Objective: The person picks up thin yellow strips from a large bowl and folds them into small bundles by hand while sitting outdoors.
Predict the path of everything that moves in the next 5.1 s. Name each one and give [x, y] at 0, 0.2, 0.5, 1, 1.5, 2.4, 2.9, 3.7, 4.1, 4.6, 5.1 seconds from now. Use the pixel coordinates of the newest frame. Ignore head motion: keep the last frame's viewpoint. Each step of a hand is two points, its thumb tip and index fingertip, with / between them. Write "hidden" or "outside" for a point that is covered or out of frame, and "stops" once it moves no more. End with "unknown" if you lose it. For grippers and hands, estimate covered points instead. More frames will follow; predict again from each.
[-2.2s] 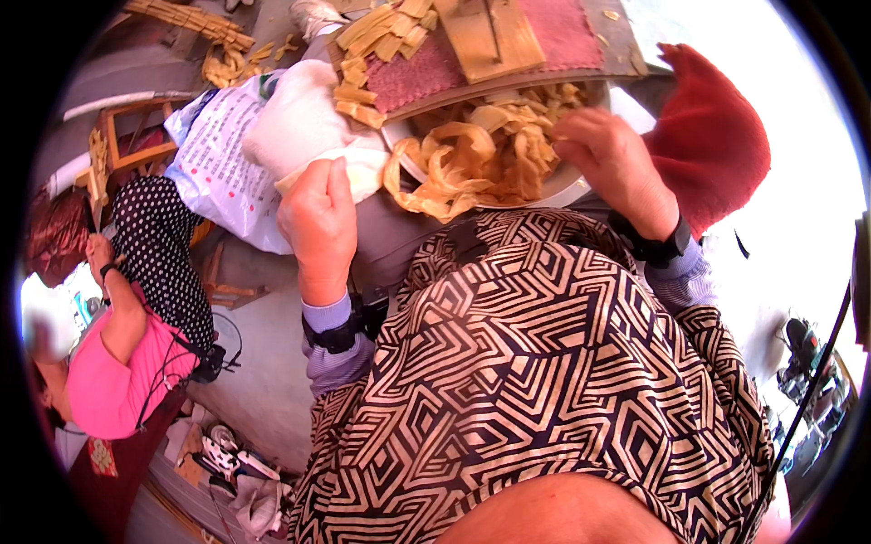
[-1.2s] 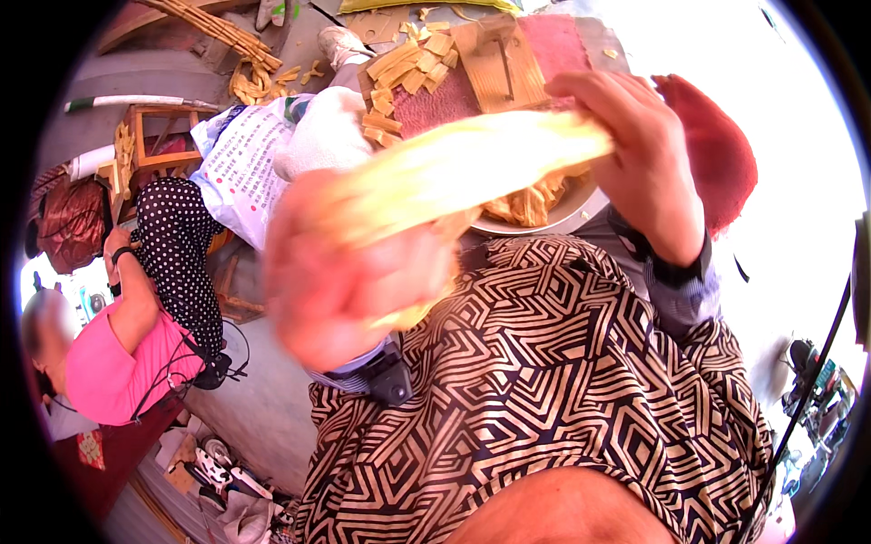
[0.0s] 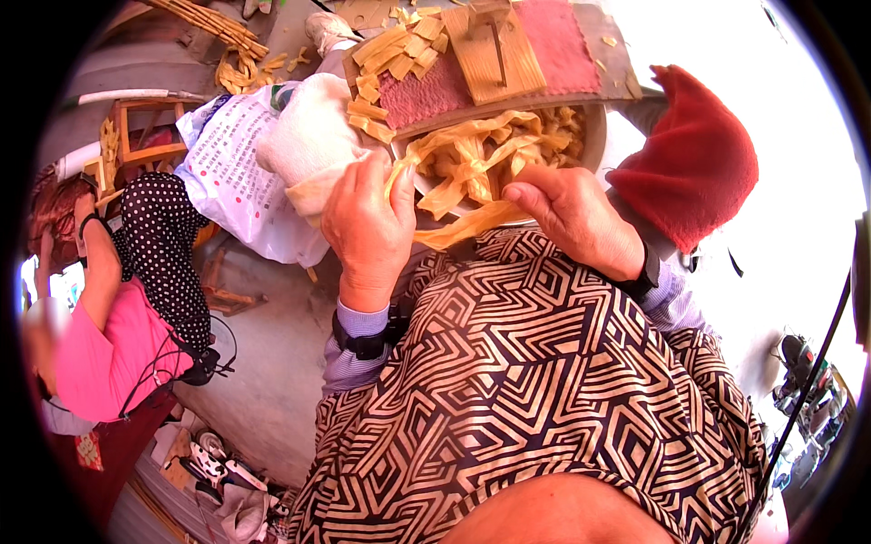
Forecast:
long yellow tofu-skin strip: [456, 231] [502, 193] [518, 185] [550, 94] [547, 116] [540, 107] [527, 132] [529, 121] [524, 139] [518, 117] [485, 63]
left hand: [411, 169]/[392, 154] [532, 183]/[540, 171] [526, 124]/[517, 147] [555, 119]/[569, 100] [528, 125]/[540, 101] [513, 104]/[518, 110] [516, 125]/[533, 139] [510, 148]/[517, 135] [512, 146]/[516, 149] [501, 120]/[509, 127] [460, 62]/[466, 67]
right hand: [511, 192]/[527, 196] [521, 161]/[529, 160] [504, 191]/[508, 203] [553, 97]/[538, 76] [539, 112]/[524, 132] [547, 115]/[548, 106] [540, 136]/[545, 121] [550, 128]/[547, 112] [550, 150]/[532, 114] [553, 113]/[543, 107] [532, 54]/[527, 49]

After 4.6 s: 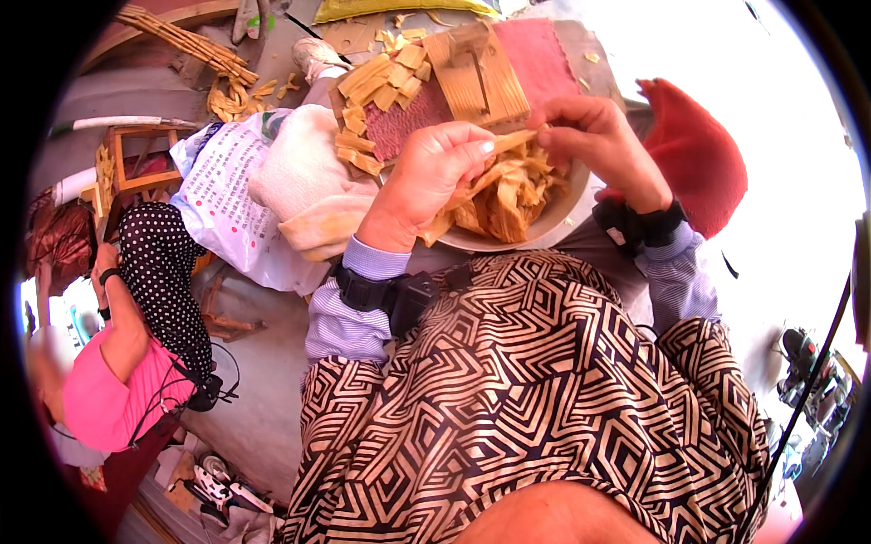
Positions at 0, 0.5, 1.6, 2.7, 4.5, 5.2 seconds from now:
long yellow tofu-skin strip: [505, 141] [471, 87] [533, 139] [566, 160] [530, 140] [532, 158]
left hand: [489, 146]/[496, 151] [447, 87]/[453, 92] [521, 128]/[515, 140] [547, 173]/[545, 158] [511, 127]/[510, 139] [501, 170]/[500, 170]
right hand: [539, 136]/[529, 130] [517, 77]/[512, 71] [541, 166]/[553, 178] [556, 150]/[556, 172] [547, 142]/[546, 132] [549, 153]/[542, 133]

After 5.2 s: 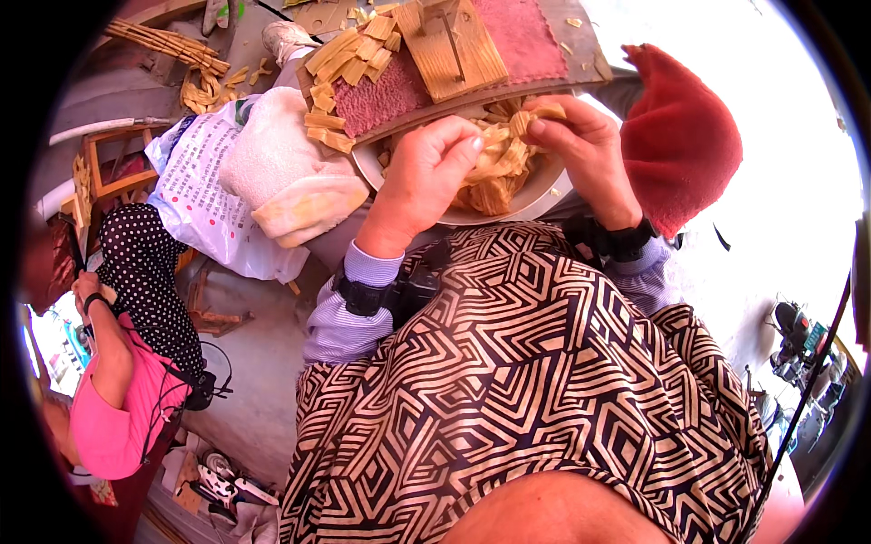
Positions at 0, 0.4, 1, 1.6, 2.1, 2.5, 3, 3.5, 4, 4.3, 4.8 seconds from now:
long yellow tofu-skin strip: [513, 129] [510, 130] [513, 125] [495, 128] [493, 124] [454, 56] [479, 94] [506, 133] [503, 115] [509, 121] [508, 107]
left hand: [480, 142]/[480, 142] [493, 136]/[496, 134] [496, 128]/[504, 137] [477, 137]/[473, 130] [474, 130]/[476, 130] [432, 58]/[437, 58] [471, 103]/[480, 102] [490, 101]/[503, 110] [487, 121]/[493, 110] [499, 134]/[504, 107] [502, 125]/[496, 131]
right hand: [531, 123]/[523, 102] [552, 119]/[545, 101] [542, 101]/[533, 102] [541, 130]/[533, 102] [518, 122]/[518, 124] [494, 46]/[491, 46] [489, 95]/[490, 77] [487, 129]/[481, 147] [504, 113]/[506, 125] [507, 117]/[487, 117] [514, 116]/[510, 109]

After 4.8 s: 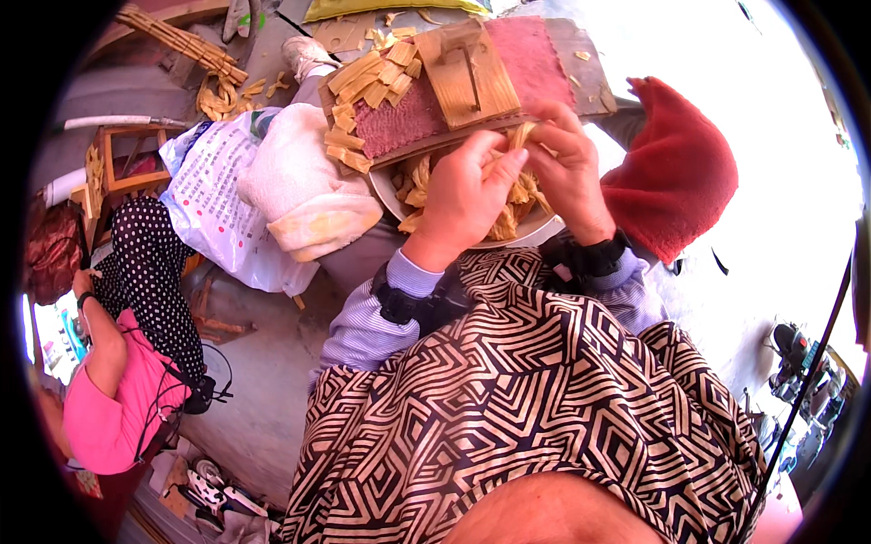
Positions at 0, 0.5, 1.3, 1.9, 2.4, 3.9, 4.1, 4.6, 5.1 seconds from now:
long yellow tofu-skin strip: [519, 137] [501, 158] [466, 93] [496, 121] [516, 160] [482, 158] [490, 156] [466, 128] [488, 111]
left hand: [512, 154]/[506, 159] [479, 170]/[486, 184] [446, 96]/[451, 98] [489, 124]/[495, 128] [502, 129]/[511, 144] [468, 178]/[470, 179] [473, 165]/[473, 157] [446, 141]/[451, 160] [456, 121]/[460, 137]
right hand: [524, 146]/[520, 139] [531, 146]/[529, 116] [502, 82]/[498, 83] [504, 113]/[505, 96] [492, 161]/[483, 172] [521, 147]/[525, 111] [509, 160]/[499, 122] [556, 94]/[542, 84] [542, 105]/[550, 113]

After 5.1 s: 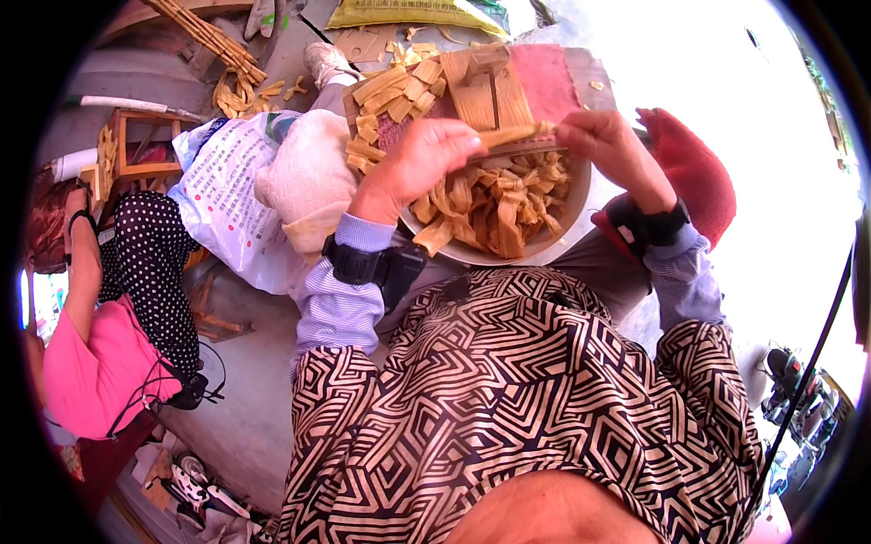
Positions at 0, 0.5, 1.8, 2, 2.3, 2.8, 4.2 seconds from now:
long yellow tofu-skin strip: [506, 135] [493, 116] [530, 162] [519, 178] [520, 179] [524, 186] [488, 118]
left hand: [476, 141]/[478, 157] [464, 111]/[457, 114] [530, 194]/[542, 187] [506, 188]/[517, 177] [511, 182]/[521, 158] [507, 195]/[509, 206] [470, 106]/[465, 110]
right hand: [557, 131]/[563, 140] [538, 121]/[547, 127] [529, 172]/[524, 148] [518, 178]/[522, 178] [519, 168]/[501, 178] [548, 157]/[549, 151] [523, 113]/[523, 113]

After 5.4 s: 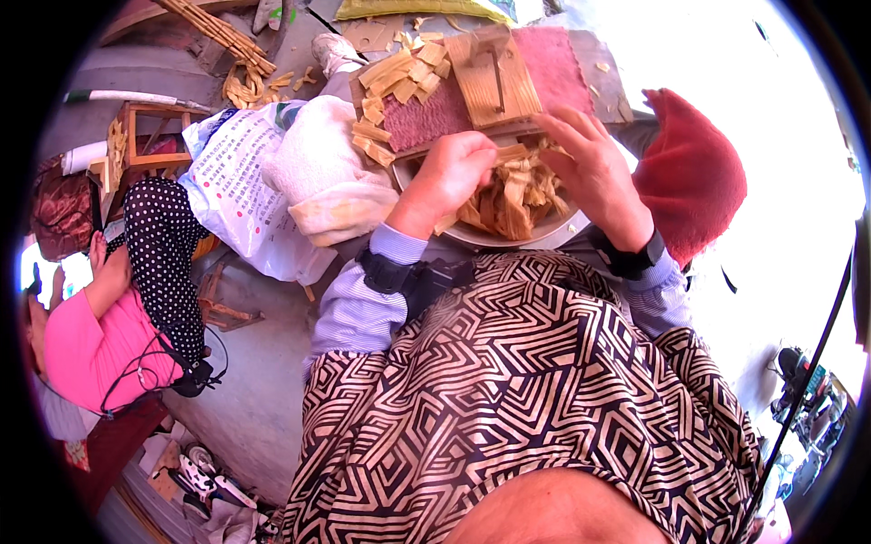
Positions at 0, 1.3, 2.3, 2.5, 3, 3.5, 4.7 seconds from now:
long yellow tofu-skin strip: [512, 152] [539, 151] [517, 156] [524, 140] [500, 89] [507, 119] [540, 133]
left hand: [497, 149]/[503, 157] [521, 157]/[534, 137] [501, 166]/[497, 167] [506, 148]/[508, 137] [479, 94]/[477, 96] [491, 117]/[487, 122] [536, 162]/[544, 157]
right hand: [551, 158]/[540, 122] [533, 144]/[518, 159] [541, 148]/[537, 113] [534, 136]/[526, 131] [531, 82]/[525, 78] [544, 112]/[539, 95] [549, 133]/[552, 127]

